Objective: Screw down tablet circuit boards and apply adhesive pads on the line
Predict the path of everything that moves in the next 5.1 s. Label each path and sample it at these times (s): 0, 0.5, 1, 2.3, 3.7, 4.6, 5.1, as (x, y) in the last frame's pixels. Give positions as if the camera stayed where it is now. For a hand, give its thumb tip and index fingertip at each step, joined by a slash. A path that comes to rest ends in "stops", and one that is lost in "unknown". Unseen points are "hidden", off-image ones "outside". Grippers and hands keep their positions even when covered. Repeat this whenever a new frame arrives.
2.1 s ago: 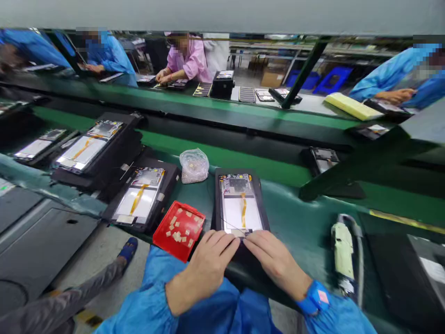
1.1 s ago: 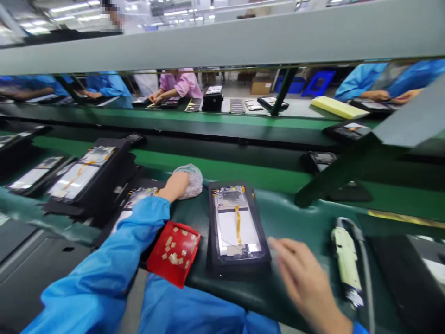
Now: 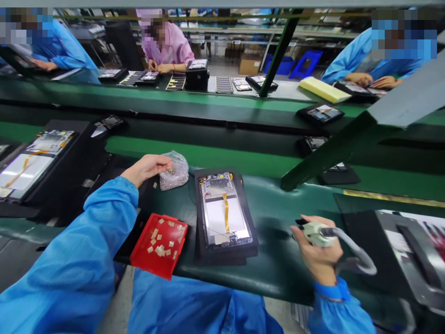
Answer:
cream electric screwdriver: (318, 234) (346, 185) (254, 134) (257, 131) (235, 137) (241, 139) (247, 136)
left hand: (169, 162)/(170, 158) (191, 169)/(188, 169) (217, 184)/(218, 183) (220, 177)/(220, 180) (211, 165)/(207, 168) (212, 171)/(210, 171) (219, 182)/(221, 184)
right hand: (290, 226)/(302, 220) (321, 176)/(320, 173) (246, 132)/(239, 133) (252, 127)/(243, 131) (221, 140)/(221, 136) (227, 141)/(226, 139) (235, 138)/(232, 137)

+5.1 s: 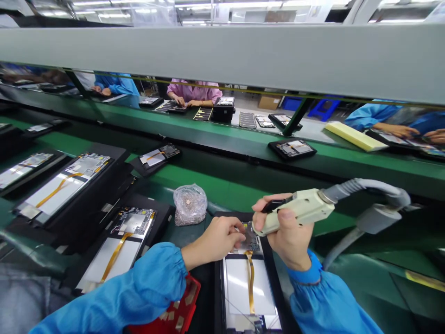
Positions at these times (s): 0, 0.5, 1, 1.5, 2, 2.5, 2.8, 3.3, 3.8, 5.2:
cream electric screwdriver: (296, 210) (352, 268) outside outside outside outside outside outside outside outside
open tablet on foam pad: (248, 280) (248, 280) (248, 280) (248, 280) (248, 280) (248, 280) (248, 280) (248, 280) (248, 280) (251, 298)
left hand: (243, 237)/(244, 239) (252, 269)/(254, 272) (237, 320)/(230, 326) (223, 317)/(221, 316) (230, 332)/outside outside outside (236, 308)/(229, 308) (238, 328)/(234, 321) (229, 266)/(213, 266)
right hand: (280, 208)/(271, 199) (331, 266)/(303, 239) outside outside outside outside unknown

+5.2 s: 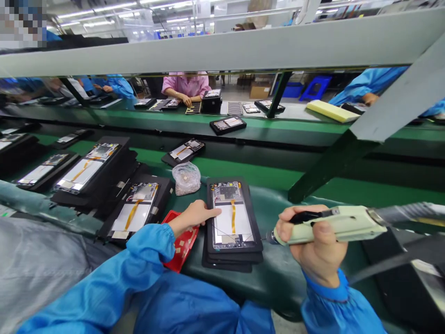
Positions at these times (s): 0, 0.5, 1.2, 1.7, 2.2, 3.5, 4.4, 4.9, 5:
cream electric screwdriver: (330, 225) (369, 236) (282, 166) (255, 158) (254, 159) (247, 162) (249, 227) (242, 233) (239, 236)
open tablet on foam pad: (232, 216) (250, 174) (288, 160) stops
left hand: (221, 211)/(209, 214) (239, 165)/(235, 170) (193, 179)/(191, 177) (190, 175)/(190, 179) (213, 176)/(214, 181) (229, 196)/(230, 197) (191, 179)/(189, 178) (188, 172)/(187, 171) (189, 173)/(189, 173)
right hand: (324, 223)/(305, 211) (392, 231)/(363, 214) (263, 167)/(264, 164) (243, 156)/(244, 158) (243, 157)/(244, 160) (238, 156)/(237, 158) (235, 232)/(232, 218) (224, 238)/(223, 224) (222, 241)/(221, 227)

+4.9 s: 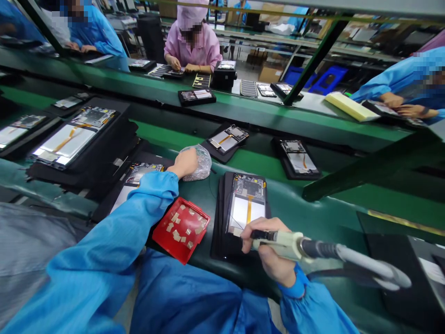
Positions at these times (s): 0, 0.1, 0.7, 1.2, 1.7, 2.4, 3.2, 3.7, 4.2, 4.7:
cream electric screwdriver: (284, 244) (280, 247) (330, 241) (311, 245) (295, 253) (286, 228) (326, 198) (327, 200) (303, 221) (298, 217)
open tablet on foam pad: (247, 206) (247, 206) (247, 206) (247, 206) (247, 206) (256, 211) (208, 123) stops
open tablet on foam pad: (227, 138) (227, 138) (227, 138) (227, 138) (227, 138) (227, 138) (227, 138) (227, 138) (274, 140) (292, 135)
left hand: (197, 157)/(195, 156) (199, 157)/(199, 158) (248, 242)/(246, 245) (243, 233)/(244, 233) (225, 209)/(222, 207) (240, 202)/(229, 197) (197, 127)/(193, 124) (203, 164)/(200, 162) (248, 147)/(242, 145) (265, 146)/(258, 145)
right hand: (260, 247)/(255, 228) (257, 251)/(252, 231) (330, 243)/(302, 224) (302, 251)/(289, 230) (277, 256)/(272, 237) (276, 224)/(281, 244) (318, 181)/(307, 181) (312, 186)/(306, 187) (297, 194)/(298, 188) (285, 150)/(280, 154)

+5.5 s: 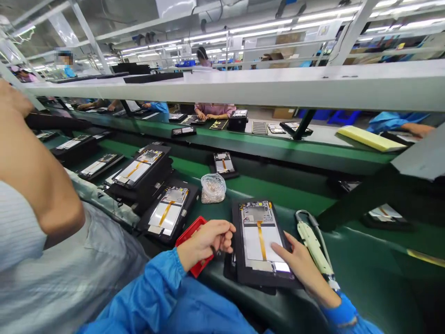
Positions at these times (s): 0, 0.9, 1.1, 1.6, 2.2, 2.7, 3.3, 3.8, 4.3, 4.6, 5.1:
left hand: (232, 225)/(232, 231) (246, 217)/(244, 219) (244, 219)/(245, 224) (236, 242)/(242, 247) (236, 247)/(241, 254) (216, 236)/(219, 241) (212, 257)/(217, 257) (252, 282)/(254, 279) (251, 275)/(258, 272) (246, 281)/(260, 274) (250, 288)/(262, 277)
right hand: (272, 241)/(272, 232) (239, 251)/(239, 250) (247, 239)/(248, 241) (246, 243)/(247, 241) (246, 248)/(243, 248) (258, 252)/(257, 252) (269, 275)/(261, 269) (272, 281)/(262, 275) (277, 283)/(268, 277) stops

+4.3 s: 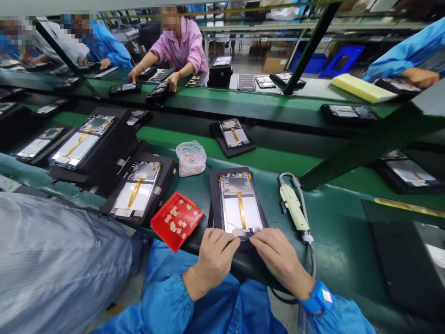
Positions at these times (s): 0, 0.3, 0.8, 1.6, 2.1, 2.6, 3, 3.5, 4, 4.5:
cream electric screwdriver: (294, 209) (294, 209) (294, 209) (288, 197) (315, 202) (320, 174) (325, 142) (263, 131) (260, 128) (254, 136)
left hand: (232, 243)/(240, 239) (227, 249)/(242, 241) (232, 254)/(244, 242) (196, 156)/(193, 154) (193, 153)/(192, 155) (207, 156)/(208, 155) (237, 177)/(238, 177) (236, 177)/(238, 179) (236, 174)/(239, 177) (225, 161)/(226, 161)
right hand: (258, 246)/(249, 242) (258, 249)/(246, 242) (259, 247)/(249, 241) (287, 200)/(294, 195) (297, 207)/(323, 198) unknown

